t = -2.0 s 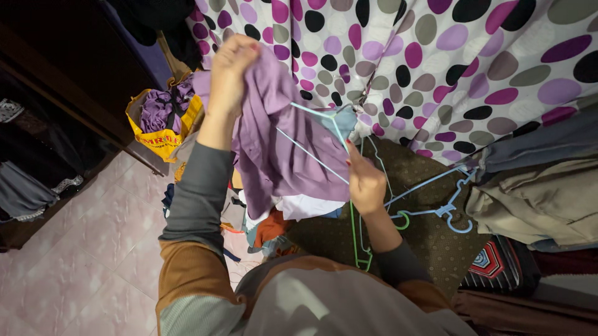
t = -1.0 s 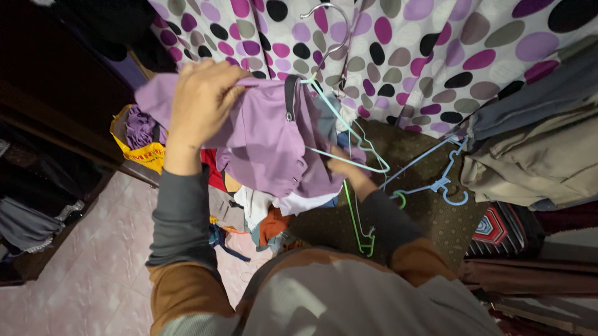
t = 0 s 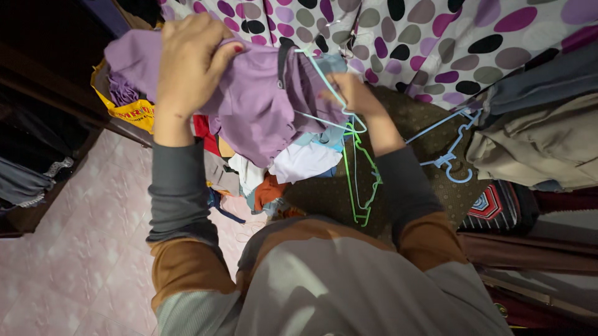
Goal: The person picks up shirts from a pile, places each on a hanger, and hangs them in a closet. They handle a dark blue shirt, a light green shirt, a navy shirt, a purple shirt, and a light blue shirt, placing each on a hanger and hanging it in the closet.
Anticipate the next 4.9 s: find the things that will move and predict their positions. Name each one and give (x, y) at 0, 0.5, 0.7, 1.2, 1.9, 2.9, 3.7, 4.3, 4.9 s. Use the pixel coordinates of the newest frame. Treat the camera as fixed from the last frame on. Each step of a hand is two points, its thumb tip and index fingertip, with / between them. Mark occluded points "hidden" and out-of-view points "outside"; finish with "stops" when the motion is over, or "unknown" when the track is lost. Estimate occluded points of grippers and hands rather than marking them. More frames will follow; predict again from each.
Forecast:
purple shirt: (257, 98) (262, 98) (259, 94) (268, 109) (258, 107) (260, 101) (208, 71) (223, 67) (218, 55)
thin pale blue hanger: (320, 86) (292, 61) (289, 42) (282, 37) (278, 50) (278, 36) outside outside outside
left hand: (236, 49)/(224, 48) (221, 60)/(210, 59) (221, 57)/(211, 57) (225, 61)/(218, 61) (175, 33)/(169, 34) (234, 35)/(219, 31) outside (98, 46)/(53, 14) outside
right hand: (324, 95)/(330, 87) (349, 63)/(354, 71) (319, 72)/(326, 76) (305, 69)/(302, 64) outside outside outside outside outside

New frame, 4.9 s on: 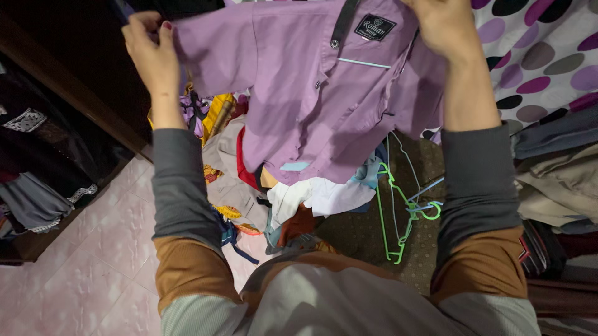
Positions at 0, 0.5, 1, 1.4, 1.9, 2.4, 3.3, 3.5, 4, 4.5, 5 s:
purple shirt: (322, 93) (326, 105) (261, 117) (195, 138) (99, 139) (34, 101) outside outside outside outside outside
thin pale blue hanger: (366, 47) (354, 48) (233, 64) (155, 82) (12, 76) outside outside outside outside outside outside
left hand: (165, 22)/(157, 18) (324, 43)/(310, 29) (196, 69)/(186, 72) (114, 97)/(98, 98) outside outside outside outside outside unknown
right hand: outside (376, 14)/(373, 8) (341, 52)/(341, 39) (187, 77)/(185, 59) (64, 71)/(53, 62) outside outside outside outside outside outside

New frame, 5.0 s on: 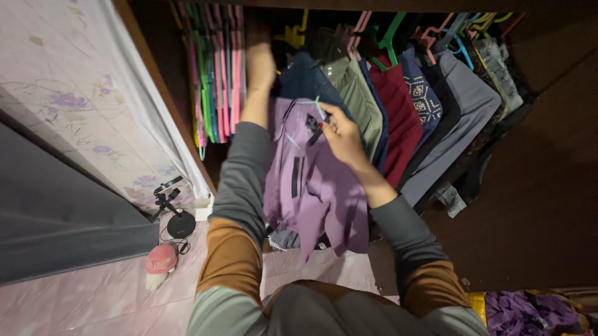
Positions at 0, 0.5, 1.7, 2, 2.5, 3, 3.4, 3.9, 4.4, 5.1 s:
purple shirt: (313, 177) (310, 147) (288, 166) (295, 153) (295, 153) (295, 153) hidden hidden hidden hidden
thin pale blue hanger: (310, 112) (306, 86) hidden hidden hidden hidden hidden hidden hidden hidden
bunch of colorful empty hangers: (217, 79) (207, 79) (242, 70) (242, 70) (242, 70) hidden hidden hidden hidden hidden
navy shirt: (304, 79) (304, 79) (318, 113) (315, 115) (331, 135) (331, 135) hidden hidden hidden hidden
left hand: (265, 40)/(262, 27) (238, 38)/(232, 25) (290, 66)/(278, 36) (303, 75)/(290, 37) (346, 150)/(354, 138) (442, 262)/(465, 267) outside outside unknown
right hand: (321, 124)/(321, 106) (317, 107)/(317, 81) (337, 88)/(327, 65) (320, 93)/(321, 62) (388, 176)/(385, 171) outside outside unknown

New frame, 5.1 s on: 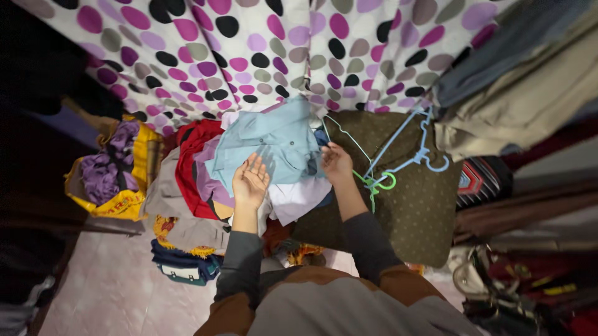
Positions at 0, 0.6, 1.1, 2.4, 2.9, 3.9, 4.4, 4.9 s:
light blue shirt: (269, 142) (268, 141) (269, 112) (296, 110) (278, 129) (319, 129) (291, 139) (296, 142)
blue plastic hanger: (409, 147) (409, 147) (409, 147) (409, 147) (409, 147) (409, 147) (409, 147) (394, 128)
left hand: (244, 162)/(252, 155) (246, 166)/(250, 160) (265, 164)/(267, 156) (287, 151)/(262, 132) (253, 106)/(256, 108) (279, 135)/(265, 114) (223, 83)/(229, 78) (237, 105)/(231, 101)
right hand: (334, 148)/(331, 144) (294, 141)/(297, 137) (292, 97)/(292, 94) (292, 39)/(287, 38) (304, 88)/(301, 64) (331, 46)/(329, 32) (330, 98)/(322, 76) (365, 160)/(372, 147)

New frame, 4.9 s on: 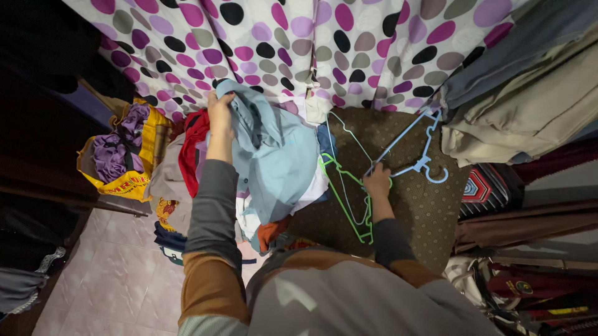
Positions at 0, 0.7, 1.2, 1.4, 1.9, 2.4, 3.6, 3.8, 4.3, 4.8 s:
light blue shirt: (271, 149) (290, 128) (271, 122) (271, 122) (271, 122) (271, 122) (271, 122) (271, 122) (271, 122) (247, 134)
thin pale blue hanger: (350, 163) (343, 154) (334, 128) (335, 126) (339, 128) (344, 123) (346, 121) (351, 125) (365, 137) (369, 158)
green plastic hanger: (349, 196) (348, 189) (337, 157) (341, 158) (344, 167) (343, 166) (355, 188) stops
blue plastic hanger: (413, 149) (411, 140) (409, 127) (409, 127) (412, 131) (408, 130) (418, 153) (410, 157) stops
left hand: (231, 94)/(226, 88) (279, 100)/(257, 84) (306, 138)/(302, 136) (324, 143)/(320, 143) (319, 154)/(321, 147) (319, 157)/(320, 149) (317, 156)/(319, 146) (325, 162)/(327, 153) (342, 178)/(342, 166) (314, 166)/(306, 152)
right hand: (364, 178)/(375, 166) (377, 164)/(376, 161) (365, 133)/(365, 131) (364, 134)/(365, 131) (381, 133)/(381, 134) (386, 141)/(386, 141) (404, 174)/(426, 184) (403, 161)/(417, 158) (383, 165)/(379, 160) (390, 168)/(388, 157)

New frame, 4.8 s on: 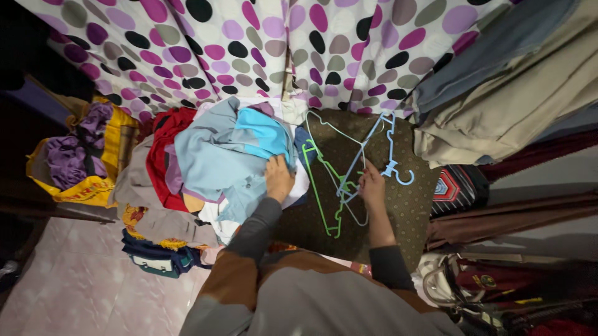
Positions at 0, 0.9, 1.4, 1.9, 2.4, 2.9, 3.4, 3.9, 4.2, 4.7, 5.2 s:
light blue shirt: (232, 151) (248, 153) (244, 151) (228, 167) (222, 172) (215, 169) (225, 149) (216, 178) (222, 186) (216, 176) (220, 171)
thin pale blue hanger: (344, 163) (358, 154) (355, 134) (302, 135) (284, 134) (287, 123) (279, 133) (270, 131) (281, 127) (289, 86) (272, 91)
left hand: (292, 173)/(284, 160) (249, 72)/(234, 46) (236, 46)/(230, 44) (230, 62)/(227, 49) (228, 73)/(228, 57) (230, 93)/(223, 68) (189, 54)/(183, 52) (247, 97)/(244, 82) (228, 110)/(230, 92) (212, 85)/(203, 85) (185, 95)/(169, 94)
right hand: (364, 172)/(361, 161) (383, 164)/(380, 158) (392, 169)/(392, 157) (340, 150)/(338, 138) (324, 140)/(315, 125) (320, 132)/(321, 118) (321, 142)/(316, 119) (303, 139)/(292, 119) (318, 123)/(304, 109) (277, 135)/(282, 126) (325, 97)/(321, 96)

